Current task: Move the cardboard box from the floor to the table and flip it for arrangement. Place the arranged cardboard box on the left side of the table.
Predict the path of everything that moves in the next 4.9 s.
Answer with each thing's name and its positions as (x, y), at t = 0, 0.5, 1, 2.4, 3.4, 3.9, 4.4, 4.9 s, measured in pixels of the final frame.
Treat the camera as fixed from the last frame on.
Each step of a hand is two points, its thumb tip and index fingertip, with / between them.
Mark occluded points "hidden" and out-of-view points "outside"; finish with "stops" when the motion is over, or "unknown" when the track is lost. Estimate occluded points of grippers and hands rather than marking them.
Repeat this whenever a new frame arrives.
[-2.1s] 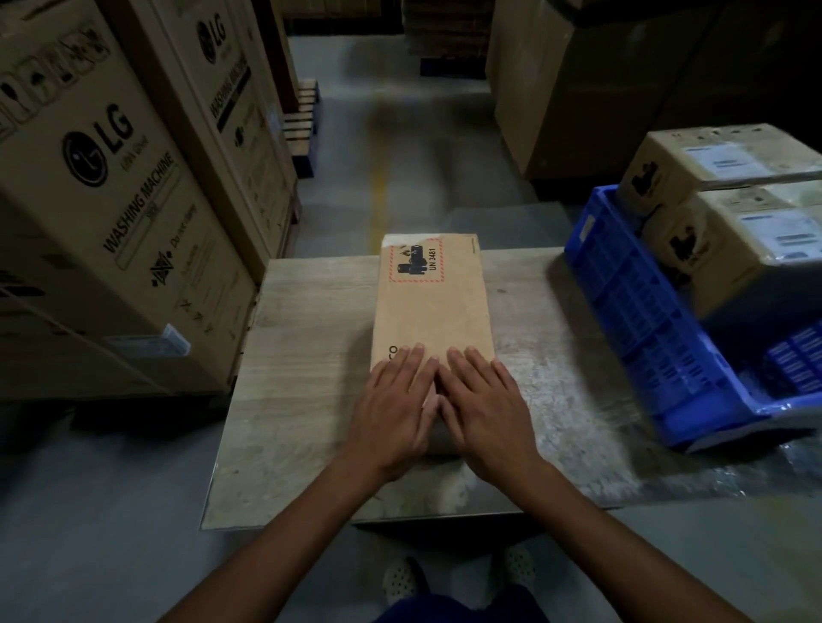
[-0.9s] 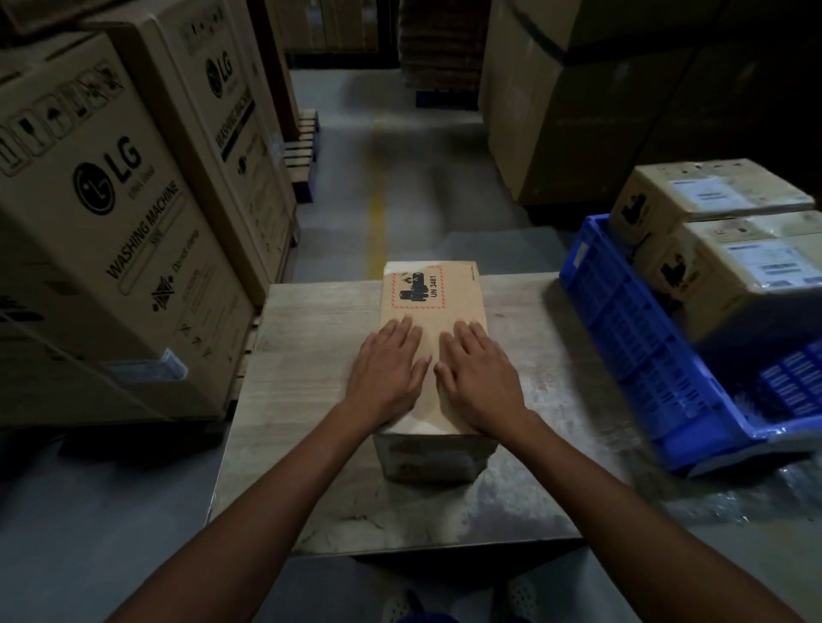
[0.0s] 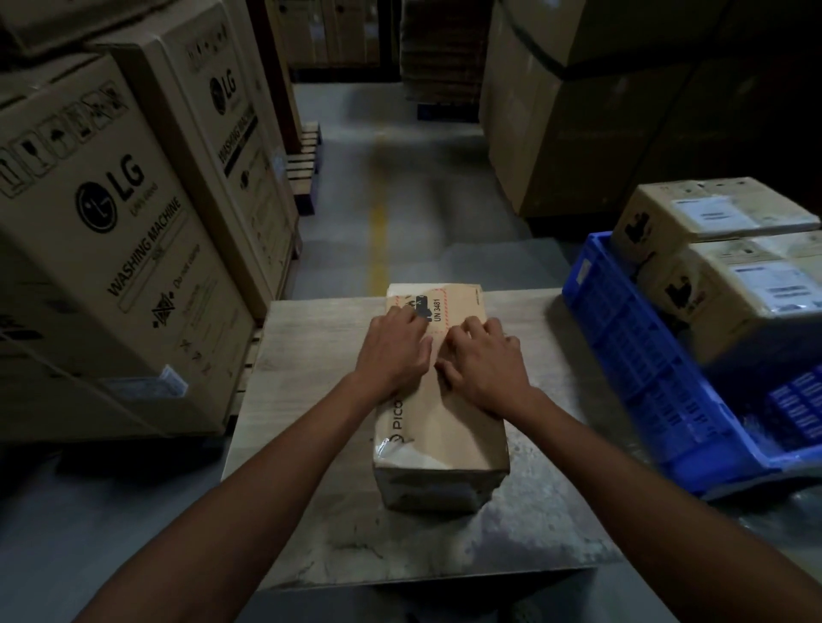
brown cardboard box with a white tape strip: (439, 394) (439, 392) (456, 385) (470, 381) (328, 317) (315, 301) stops
left hand: (429, 334)/(421, 329) (417, 329)/(400, 301) (401, 339)/(392, 324) (394, 416)/(371, 396) (273, 318)/(265, 304) (257, 297)/(251, 280) (307, 268)/(302, 236) (649, 430)/(653, 345)
right hand: (440, 352)/(455, 340) (468, 332)/(486, 313) (447, 331)/(449, 327) (462, 430)/(521, 375) (348, 330)/(357, 307) (326, 306)/(338, 285) (349, 279)/(368, 243) (707, 461)/(757, 394)

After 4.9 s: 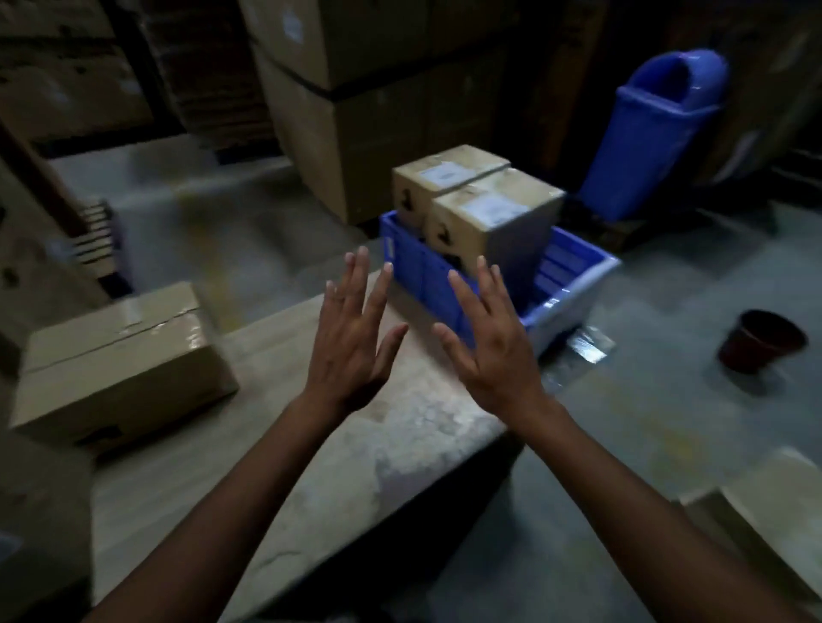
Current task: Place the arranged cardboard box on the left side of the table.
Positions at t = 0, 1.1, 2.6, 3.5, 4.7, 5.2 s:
cardboard box with torn white patches: (764, 527) (764, 527) outside (659, 452) (405, 375) (354, 357)
left hand: (404, 321)/(386, 265) outside outside/(818, 450) (590, 406)/(573, 390) (350, 447)/(347, 439) (309, 434)/(305, 426)
right hand: (436, 322)/(453, 271) outside outside (750, 414)/(730, 398) (458, 390)/(446, 373) (405, 377)/(398, 363)

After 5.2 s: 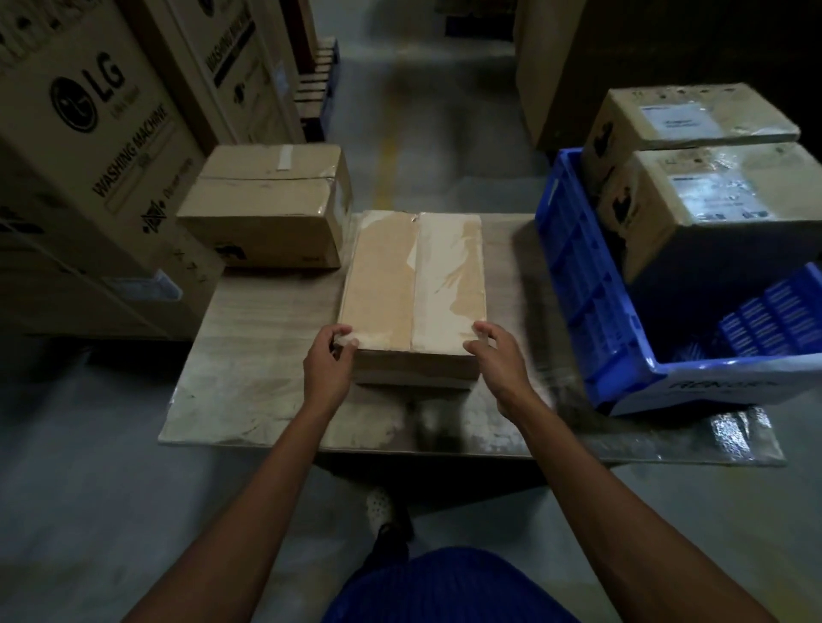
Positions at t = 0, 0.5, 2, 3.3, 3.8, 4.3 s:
cardboard box with torn white patches: (414, 295) (357, 260) (357, 260) (357, 260) (357, 260) (376, 284)
left hand: (353, 341)/(353, 332) (379, 345)/(382, 321) (388, 308)/(387, 278) (383, 274)/(381, 255) (385, 256)/(378, 235) (343, 201)/(350, 226)
right hand: (469, 340)/(472, 322) (399, 356)/(411, 326) (396, 315)/(412, 287) (396, 288)/(415, 269) (399, 265)/(416, 243) (451, 218)/(476, 220)

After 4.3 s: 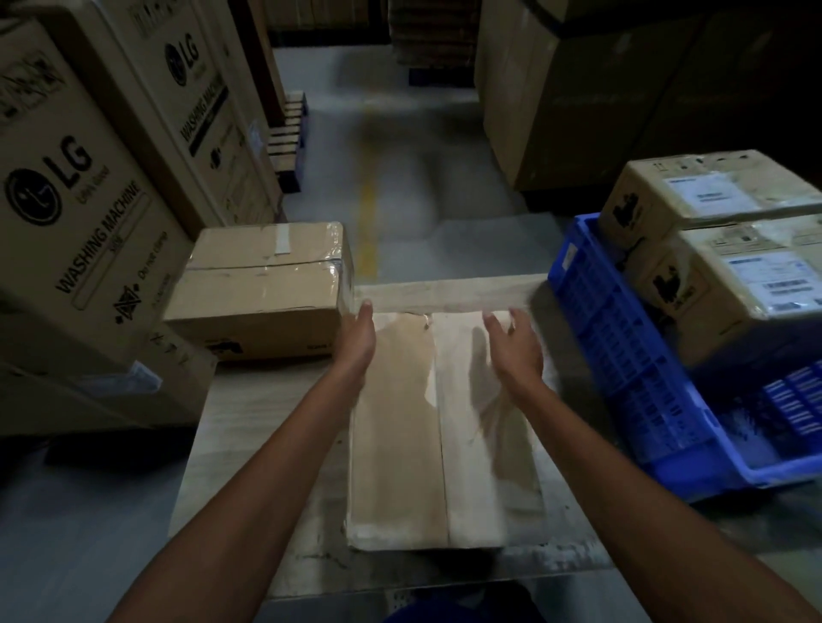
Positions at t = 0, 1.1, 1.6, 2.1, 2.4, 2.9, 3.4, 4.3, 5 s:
cardboard box with torn white patches: (441, 426) (424, 363) (424, 363) (424, 363) (424, 363) (435, 370) (443, 373) (445, 388) (445, 388)
left hand: (364, 297)/(365, 315) (409, 370)/(398, 338) (418, 363)/(398, 334) (420, 343)/(409, 309) (426, 337)/(419, 289) (358, 310)/(351, 304) (331, 318)/(364, 325) (436, 481)/(431, 428) (439, 422)/(431, 383)
right hand: (490, 310)/(511, 305) (445, 368)/(449, 339) (440, 355)/(452, 333) (430, 351)/(444, 313) (435, 332)/(448, 298) (486, 319)/(528, 282) (532, 327)/(550, 332) (453, 463)/(458, 431) (455, 427)/(462, 394)

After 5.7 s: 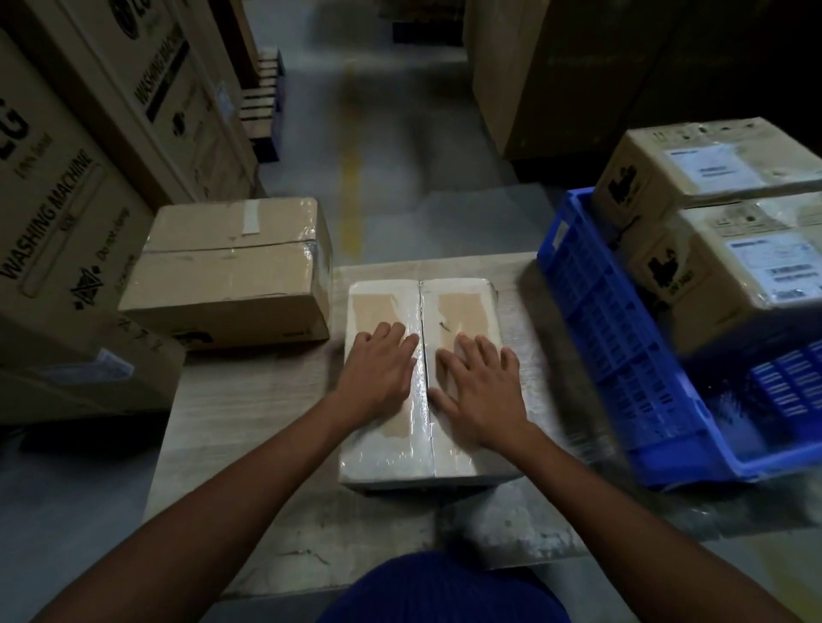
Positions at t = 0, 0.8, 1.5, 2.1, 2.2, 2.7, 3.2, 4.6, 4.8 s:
cardboard box with torn white patches: (426, 383) (426, 383) (434, 339) (423, 369) (423, 372) (421, 369) (421, 369) (424, 369) (430, 353)
left hand: (411, 360)/(409, 344) (404, 293)/(365, 274) (361, 243)/(346, 244) (341, 366)/(331, 344) (344, 366)/(333, 341) (404, 388)/(386, 347) (408, 360)/(398, 306) (362, 296)/(334, 266) (357, 275)/(342, 276)
right hand: (431, 385)/(443, 352) (441, 319)/(475, 281) (510, 248)/(520, 256) (497, 360)/(511, 362) (497, 361)/(510, 362) (439, 393)/(446, 354) (443, 351)/(443, 314) (485, 304)/(522, 270) (509, 279)/(540, 251)

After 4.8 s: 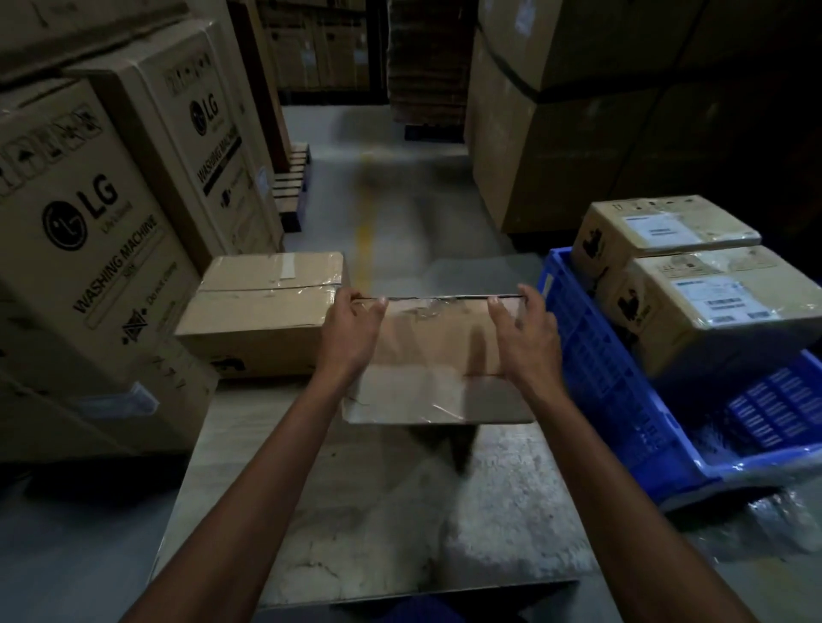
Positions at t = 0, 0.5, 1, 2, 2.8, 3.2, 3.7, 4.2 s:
cardboard box with torn white patches: (437, 361) (443, 389) (443, 387) (445, 385) (412, 366) stops
left hand: (382, 296)/(369, 300) (403, 429)/(392, 422) (433, 440)/(428, 420) (414, 383)/(384, 361) (379, 344)/(389, 347) (384, 381)/(381, 366) (396, 378)/(397, 363) (409, 370)/(410, 350)
right hand: (497, 299)/(520, 282) (487, 421)/(507, 419) (452, 443)/(455, 424) (485, 392)/(510, 372) (430, 370)/(451, 356) (436, 397)/(438, 380) (419, 408)/(425, 391) (416, 383)/(422, 360)

